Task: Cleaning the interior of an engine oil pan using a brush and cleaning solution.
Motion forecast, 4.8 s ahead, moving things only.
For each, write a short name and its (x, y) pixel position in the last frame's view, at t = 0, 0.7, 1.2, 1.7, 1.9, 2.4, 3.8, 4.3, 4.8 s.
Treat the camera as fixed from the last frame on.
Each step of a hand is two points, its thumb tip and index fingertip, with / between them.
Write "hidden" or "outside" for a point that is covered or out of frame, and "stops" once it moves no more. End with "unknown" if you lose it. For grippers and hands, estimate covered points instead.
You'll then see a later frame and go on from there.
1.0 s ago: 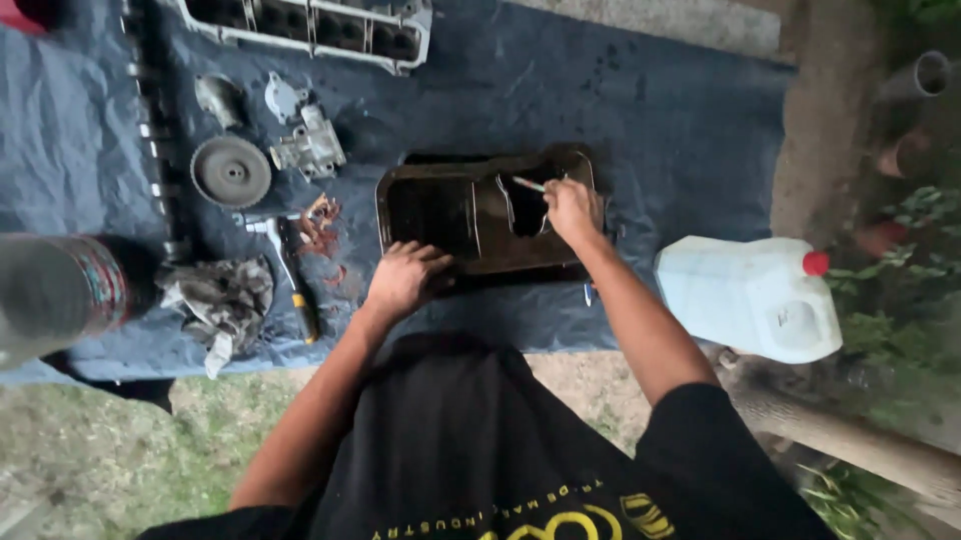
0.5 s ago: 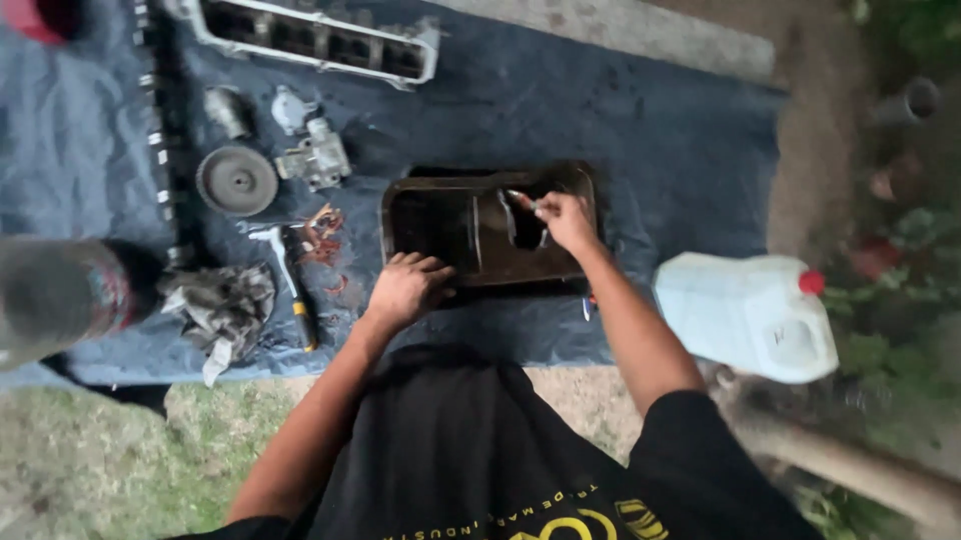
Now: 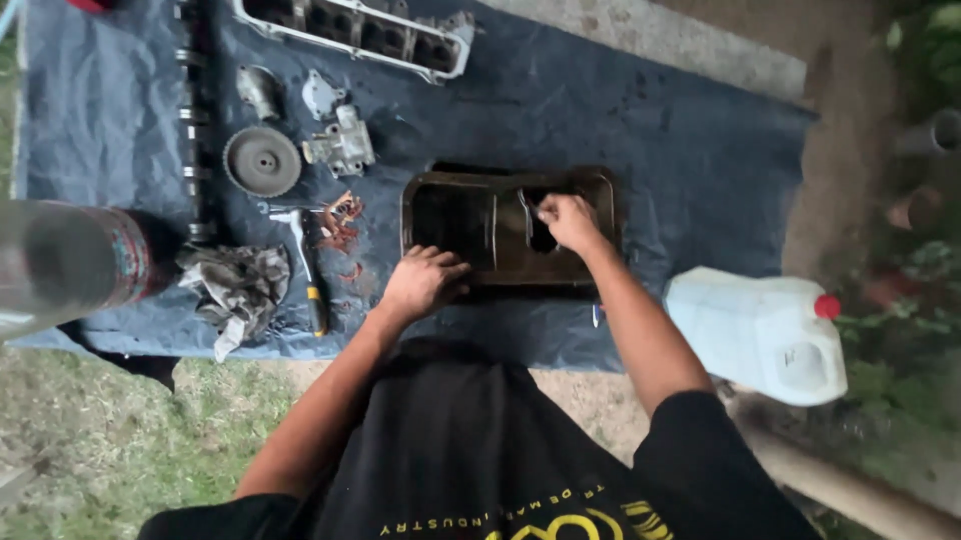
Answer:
orange-handled paintbrush: (542, 212) (548, 205) (547, 226) (537, 221) (537, 221) (541, 227) (545, 213) (544, 230) (568, 190)
right hand: (540, 215)/(540, 210) (549, 207)/(550, 207) (546, 230)/(549, 225) (544, 227)/(546, 224) (542, 233)/(544, 227) (548, 229)/(545, 230) (541, 212)/(539, 205) (538, 239)/(537, 231) (555, 215)/(557, 213)

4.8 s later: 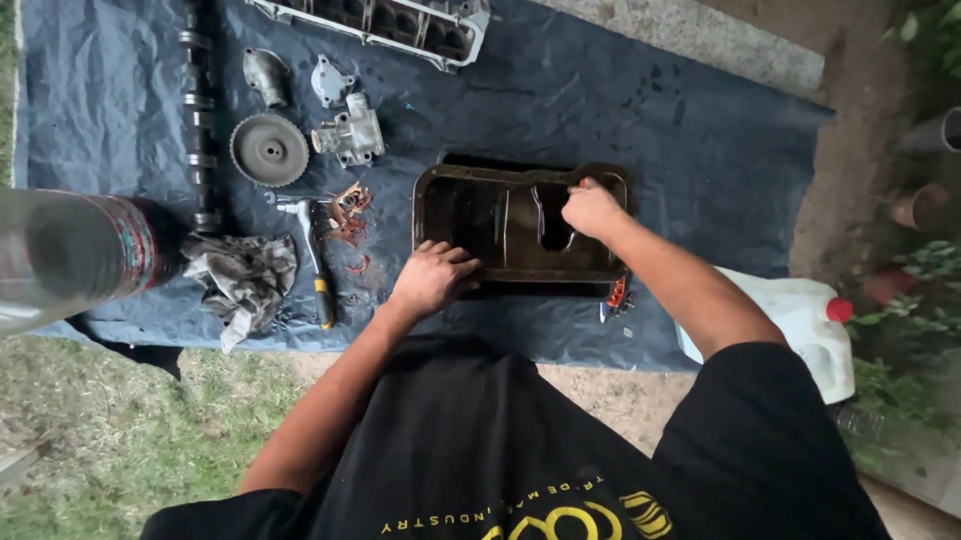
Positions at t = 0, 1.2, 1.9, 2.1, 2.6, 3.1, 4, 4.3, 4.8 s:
orange-handled paintbrush: (580, 187) (566, 218) (582, 207) (607, 183) (645, 170) (651, 243) (649, 271) (526, 272) (455, 216)
left hand: (478, 288)/(477, 266) (479, 289)/(478, 267) (478, 290)/(478, 267) (479, 291)/(478, 268) (477, 288)/(477, 266) (474, 288)/(479, 268) (474, 291)/(467, 253) (474, 299)/(472, 245) (415, 270)/(414, 262)
right hand: (565, 212)/(567, 210) (572, 224)/(576, 218) (566, 201)/(572, 197) (599, 180)/(604, 173) (635, 166)/(637, 158) (639, 231)/(646, 245) (633, 266)/(640, 267) (507, 268)/(510, 257) (437, 224)/(434, 210)

